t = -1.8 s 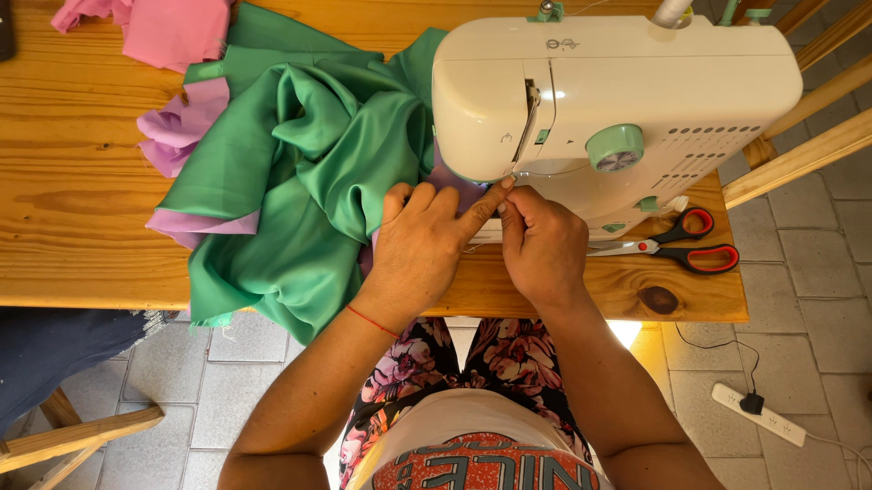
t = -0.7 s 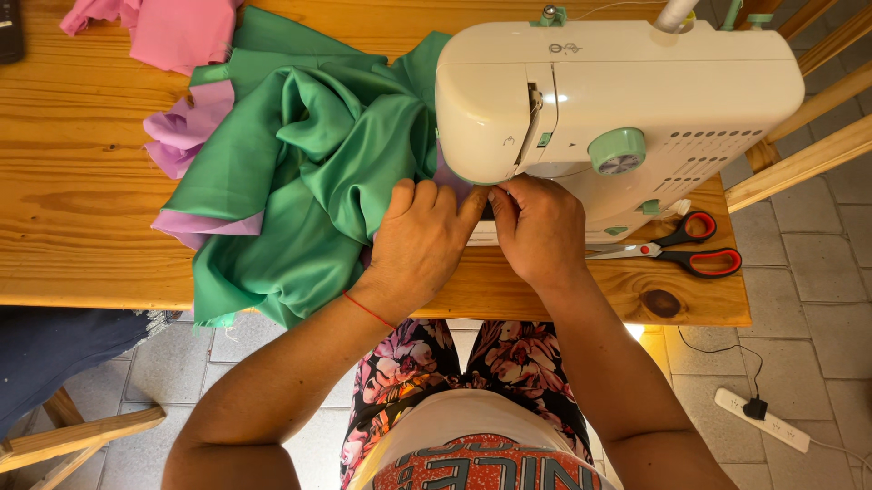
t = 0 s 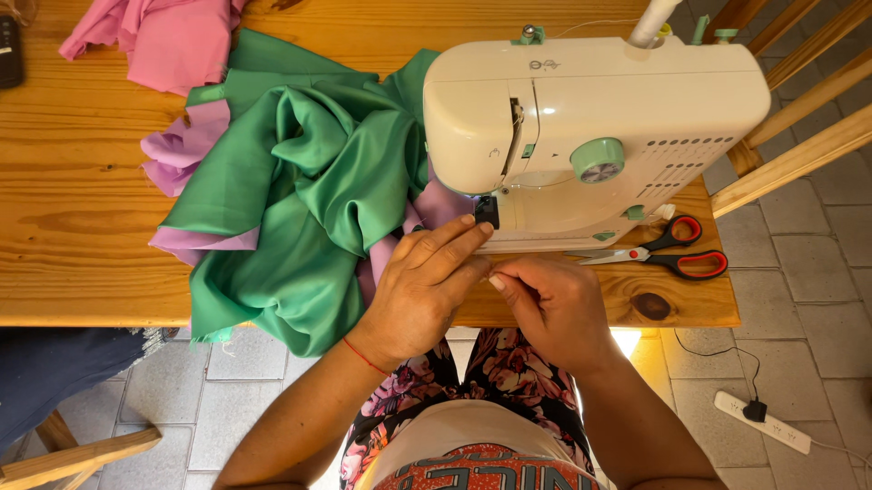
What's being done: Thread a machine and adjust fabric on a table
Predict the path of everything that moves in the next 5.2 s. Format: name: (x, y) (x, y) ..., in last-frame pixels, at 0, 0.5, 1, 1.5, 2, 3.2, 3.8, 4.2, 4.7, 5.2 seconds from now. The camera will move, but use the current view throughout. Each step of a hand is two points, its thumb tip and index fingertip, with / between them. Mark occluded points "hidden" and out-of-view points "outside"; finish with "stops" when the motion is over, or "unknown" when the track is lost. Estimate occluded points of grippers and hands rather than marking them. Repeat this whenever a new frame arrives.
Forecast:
red and black scissors: (650, 253) (650, 253) (650, 253) (650, 253) (650, 253) (650, 253) (650, 253) (650, 253) (646, 277) (632, 308)
white sewing thread: (486, 274) (502, 282) (507, 276) (501, 277) (496, 288) (516, 272) (514, 272) (494, 268) (500, 267) (502, 258)
left hand: (485, 268)/(490, 262) (489, 276)/(492, 276) (490, 280)/(499, 276) (481, 275)/(486, 275) (469, 294)/(473, 299) (492, 274)/(494, 272) (489, 271)/(491, 266) (486, 270)/(484, 265) (491, 262)/(488, 258) (495, 253)/(494, 245)
right hand: (501, 269)/(494, 283) (508, 276)/(512, 295) (517, 267)/(514, 283) (524, 271)/(519, 285) (529, 271)/(526, 288) (543, 263)/(542, 276) (546, 262)/(542, 278) (589, 260)/(589, 271) (595, 320)/(607, 275) (619, 332)/(609, 319)

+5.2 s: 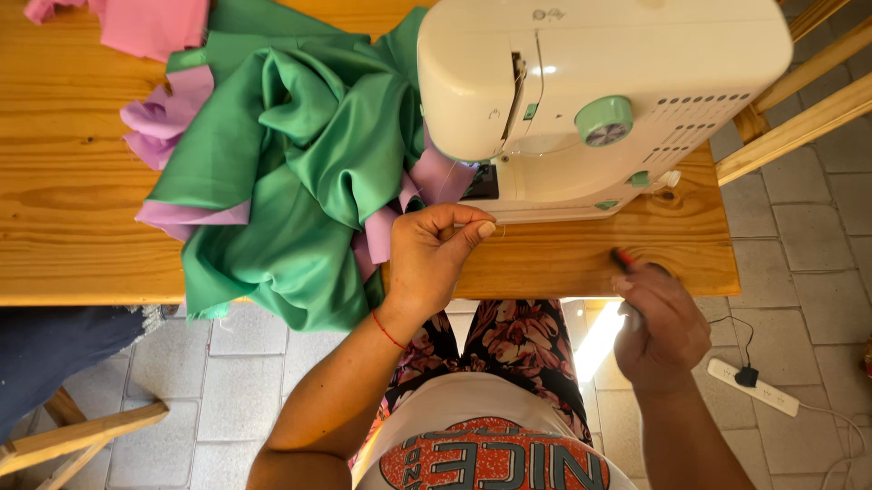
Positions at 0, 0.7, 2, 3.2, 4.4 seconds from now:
red and black scissors: (632, 276) (507, 312) (638, 275) (640, 235) (640, 235)
white sewing thread: (500, 227) (516, 230) (511, 234) (513, 242) (505, 218)
left hand: (493, 223)/(492, 215) (516, 229)/(513, 220) (508, 234)/(506, 229) (518, 248)/(516, 238) (503, 217)/(501, 209)
right hand: (619, 300)/(609, 288) (507, 281)/(496, 296) (588, 259)/(572, 256) (516, 236)/(515, 245) (513, 249)/(509, 222)

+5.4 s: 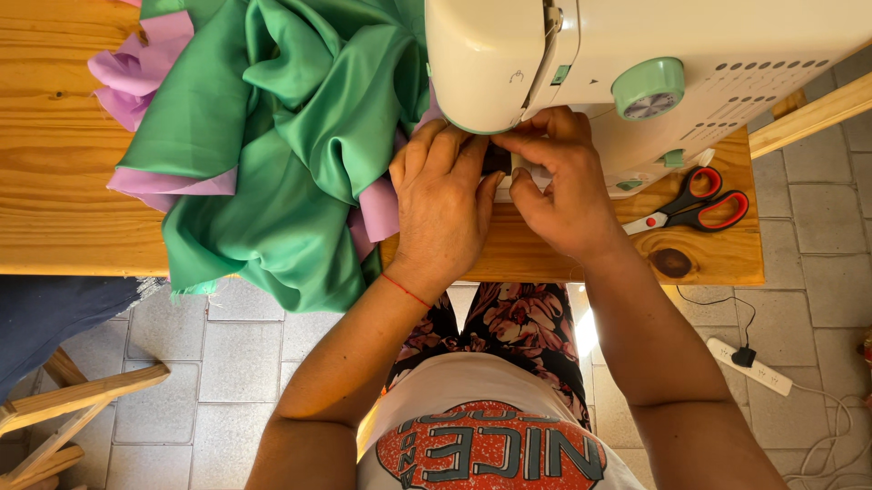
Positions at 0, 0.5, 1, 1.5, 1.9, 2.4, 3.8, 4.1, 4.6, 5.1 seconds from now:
left hand: (496, 172)/(486, 136) (495, 169)/(480, 137) (494, 171)/(481, 138) (494, 172)/(481, 136) (494, 172)/(481, 137) (497, 175)/(482, 135) (431, 82)/(444, 73) (456, 123)/(425, 113) (455, 111)/(439, 113) (471, 114)/(439, 117)
right hand: (518, 172)/(493, 131) (516, 169)/(489, 128) (514, 167)/(487, 125) (513, 166)/(487, 123) (510, 165)/(487, 122) (521, 163)/(501, 124) (528, 149)/(543, 153) (528, 151)/(542, 153) (527, 153)/(539, 152) (526, 153)/(533, 155)

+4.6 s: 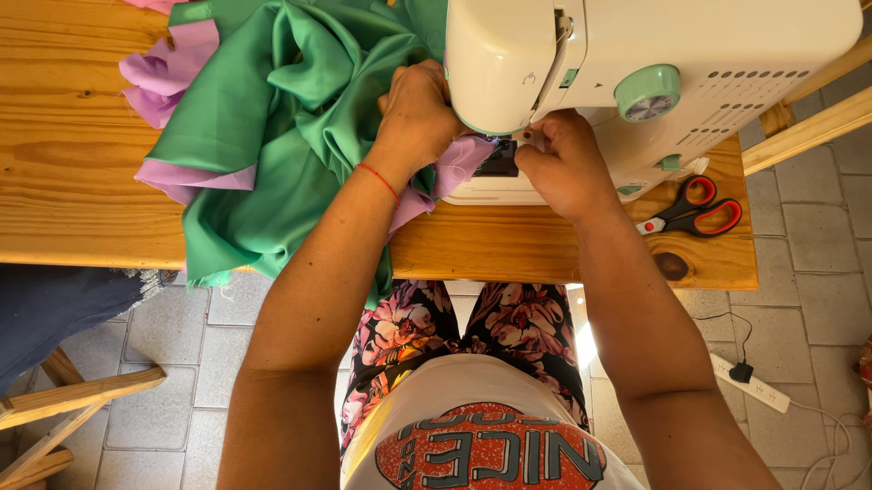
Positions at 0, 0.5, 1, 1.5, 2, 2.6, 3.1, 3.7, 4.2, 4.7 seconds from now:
white sewing thread: hidden hidden hidden hidden (403, 48) (358, 79) (358, 82) stops
left hand: (465, 118)/(450, 119) (480, 121)/(449, 123) (477, 132)/(446, 133) (449, 102)/(452, 99) (350, 45)/(357, 42) (255, 35)/(262, 45) (417, 102)/(411, 99) (470, 149)/(474, 144) (481, 163)/(480, 149) (456, 129)/(457, 137)
right hand: (532, 158)/(545, 157) (532, 157)/(539, 159) (479, 137)/(493, 122) (492, 140)/(499, 145) (493, 157)/(493, 157) (516, 156)/(513, 143) (553, 114)/(533, 117) (554, 111)/(571, 85) (545, 102)/(557, 75) (542, 110)/(544, 70)

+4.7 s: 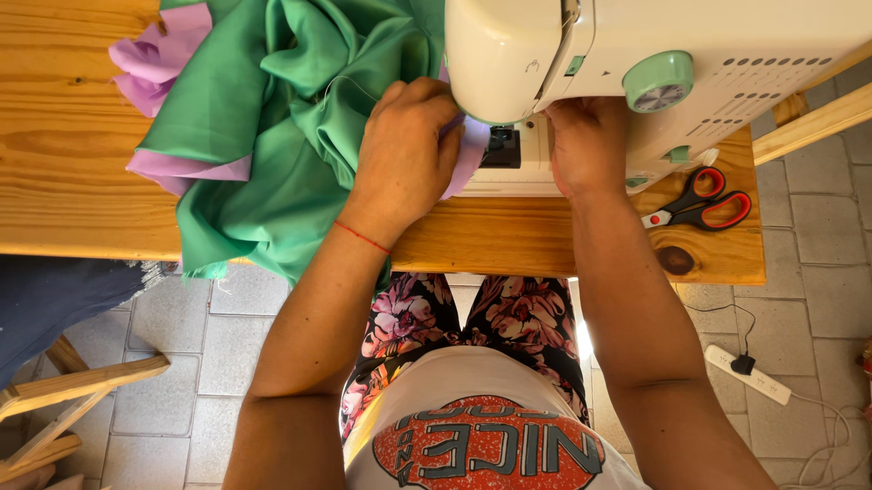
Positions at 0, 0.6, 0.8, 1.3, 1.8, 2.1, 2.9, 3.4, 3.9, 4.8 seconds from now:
left hand: (456, 123)/(457, 131) (457, 120)/(449, 123) (459, 122)/(453, 124) (487, 145)/(478, 147) (460, 124)/(450, 125) (481, 140)/(475, 141) (445, 119)/(446, 122) (443, 70)/(448, 75) (430, 93)/(459, 54) (499, 144)/(473, 133)
right hand: (545, 102)/(547, 60) (535, 97)/(544, 57) (529, 99)/(535, 65) (524, 156)/(493, 127) (526, 164)/(490, 139) (537, 161)/(503, 126) (522, 171)/(488, 136) (515, 194)/(474, 162) (481, 178)/(457, 164) (511, 169)/(496, 173)

